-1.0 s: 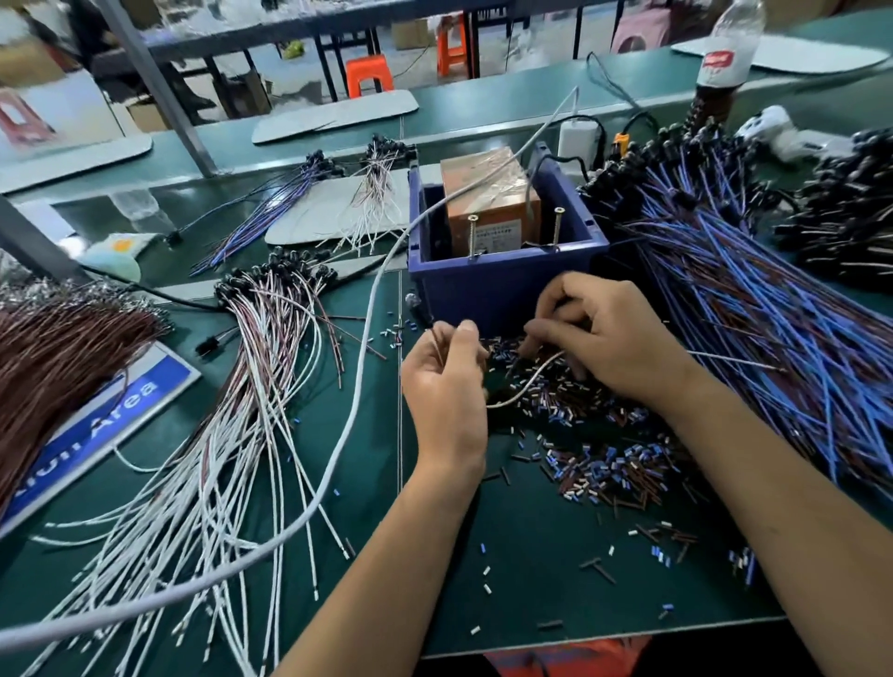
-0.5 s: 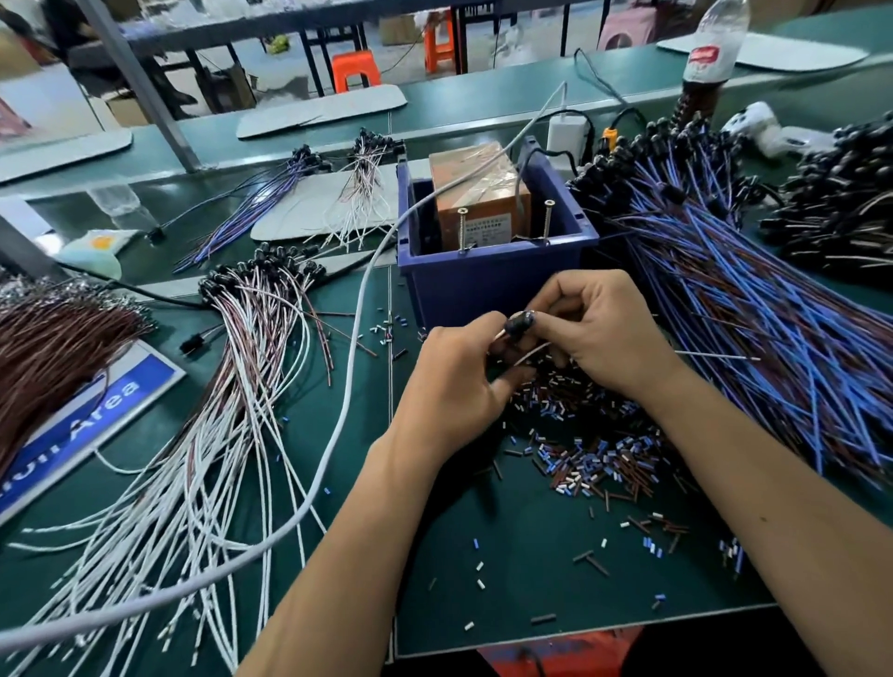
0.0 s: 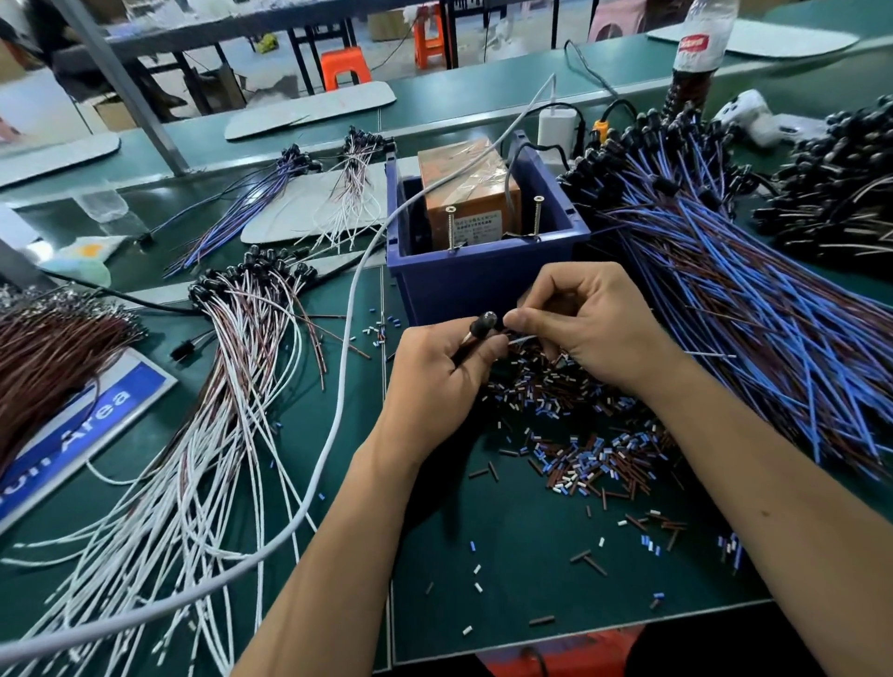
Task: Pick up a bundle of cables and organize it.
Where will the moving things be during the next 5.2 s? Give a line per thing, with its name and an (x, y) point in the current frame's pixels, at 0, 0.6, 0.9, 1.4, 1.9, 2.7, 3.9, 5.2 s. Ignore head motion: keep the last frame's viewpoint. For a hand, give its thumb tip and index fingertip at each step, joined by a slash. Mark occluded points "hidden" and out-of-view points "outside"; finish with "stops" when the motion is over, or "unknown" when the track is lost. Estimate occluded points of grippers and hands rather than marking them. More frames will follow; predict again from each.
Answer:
small black indicator lamp with white lead wire: (516, 341) (477, 302) (468, 301) (446, 275) (502, 280) (522, 371) (536, 414) outside
left hand: (497, 336)/(486, 364) (413, 310)/(420, 343) (387, 306)/(402, 339) (355, 301)/(380, 326) (414, 302)/(435, 330) (417, 248)/(401, 261) (427, 253)/(444, 274) outside
right hand: (505, 317)/(527, 323) (600, 315)/(597, 315) (620, 299)/(605, 298) (674, 228)/(653, 237) (598, 269)/(547, 256) (612, 219)/(589, 259) (534, 278)/(548, 327) outside

